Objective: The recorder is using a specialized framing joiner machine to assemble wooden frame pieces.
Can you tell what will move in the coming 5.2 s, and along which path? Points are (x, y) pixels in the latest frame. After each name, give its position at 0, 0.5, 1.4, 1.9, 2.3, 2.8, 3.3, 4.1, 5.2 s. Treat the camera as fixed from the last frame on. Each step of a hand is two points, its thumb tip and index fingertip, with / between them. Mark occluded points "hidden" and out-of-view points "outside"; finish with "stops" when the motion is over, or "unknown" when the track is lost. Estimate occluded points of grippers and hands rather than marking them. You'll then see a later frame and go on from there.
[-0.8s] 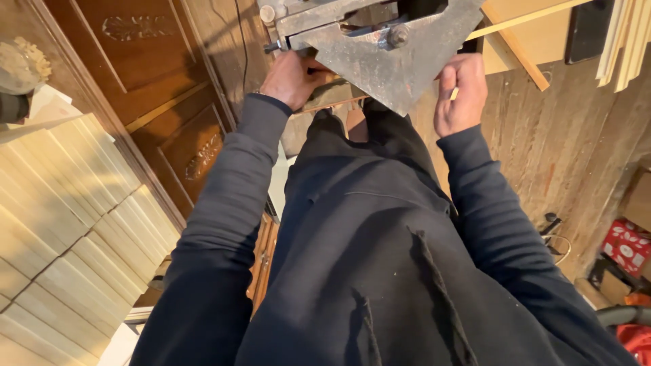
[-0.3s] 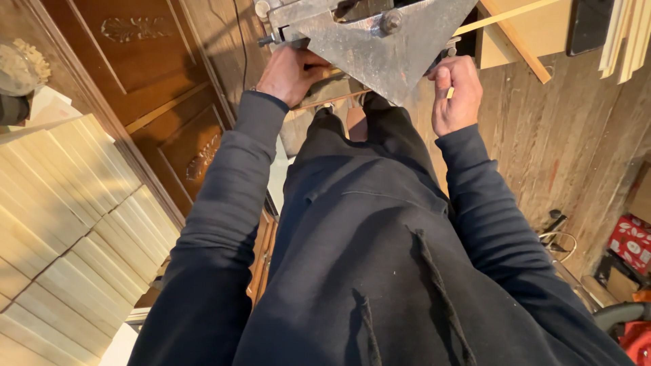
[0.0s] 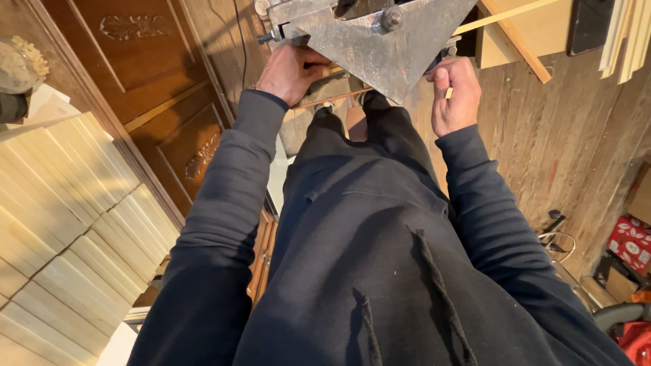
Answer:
long thin wooden molding strip: (488, 20) (488, 21) (512, 22) (506, 21) (518, 23) outside (507, 25) (344, 76) (341, 80)
small pale wooden stick: (449, 93) (459, 84) hidden hidden hidden hidden hidden (457, 35) (456, 33)
left hand: (324, 71)/(324, 62) (325, 69)/(325, 64) (332, 59)/(332, 59) (330, 44)/(331, 41) (338, 54)/(334, 53) (328, 77)/(324, 70) (326, 79)/(322, 72) (332, 76)/(330, 68) (332, 75)/(330, 71)
right hand: (440, 67)/(435, 78) (453, 58)/(446, 69) (478, 7)/outside (459, 21)/outside (459, 3)/outside (464, 18)/(473, 2) (470, 29)/(470, 23) (448, 32)/(454, 17) (450, 33)/(453, 19)

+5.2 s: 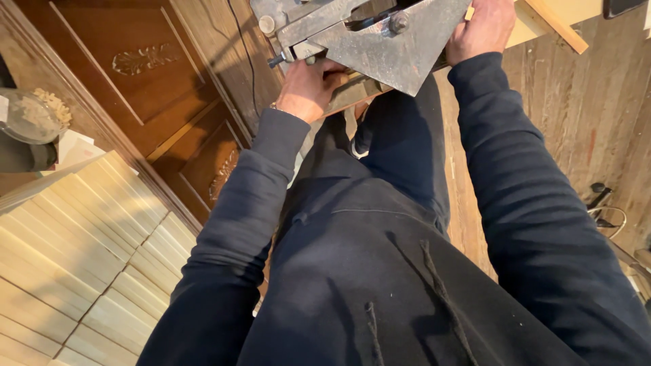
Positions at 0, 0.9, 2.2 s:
long thin wooden molding strip: (353, 78) hidden (498, 27)
short mitered wooden frame piece: hidden (343, 77) (437, 140)
left hand: (344, 75)/(341, 71) (325, 85)/(323, 77) (421, 123)/(440, 115)
right hand: (463, 14)/outside outside (471, 99)/(451, 97)

